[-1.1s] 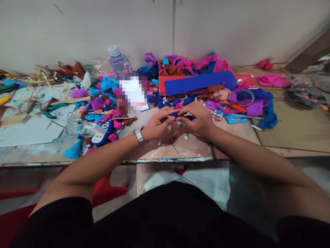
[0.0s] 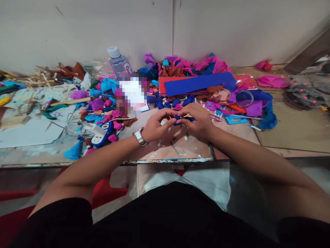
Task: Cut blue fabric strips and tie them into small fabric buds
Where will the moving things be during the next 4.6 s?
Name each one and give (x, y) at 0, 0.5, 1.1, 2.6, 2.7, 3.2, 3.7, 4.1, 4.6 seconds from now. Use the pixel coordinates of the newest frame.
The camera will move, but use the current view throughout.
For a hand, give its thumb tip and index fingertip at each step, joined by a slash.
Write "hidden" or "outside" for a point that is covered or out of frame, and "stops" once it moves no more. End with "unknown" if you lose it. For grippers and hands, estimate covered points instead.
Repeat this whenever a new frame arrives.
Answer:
small dark blue fabric piece: (176, 119) (175, 118) (175, 119) (174, 117) (174, 117) (175, 119) (176, 115) (177, 114) (178, 112)
left hand: (199, 119)/(202, 112) (196, 114)/(200, 112) (197, 117)/(203, 113) (196, 113)/(196, 111) (196, 114)/(197, 111) (198, 115)/(200, 113) (196, 111)/(193, 115) (196, 109)/(195, 116) (201, 115)/(195, 120)
right hand: (198, 122)/(201, 116) (198, 120)/(200, 114) (198, 119)/(202, 117) (199, 117)/(199, 114) (200, 117)/(200, 115) (200, 118)/(194, 111) (203, 115)/(199, 109) (204, 113)/(201, 108) (206, 111)/(203, 106)

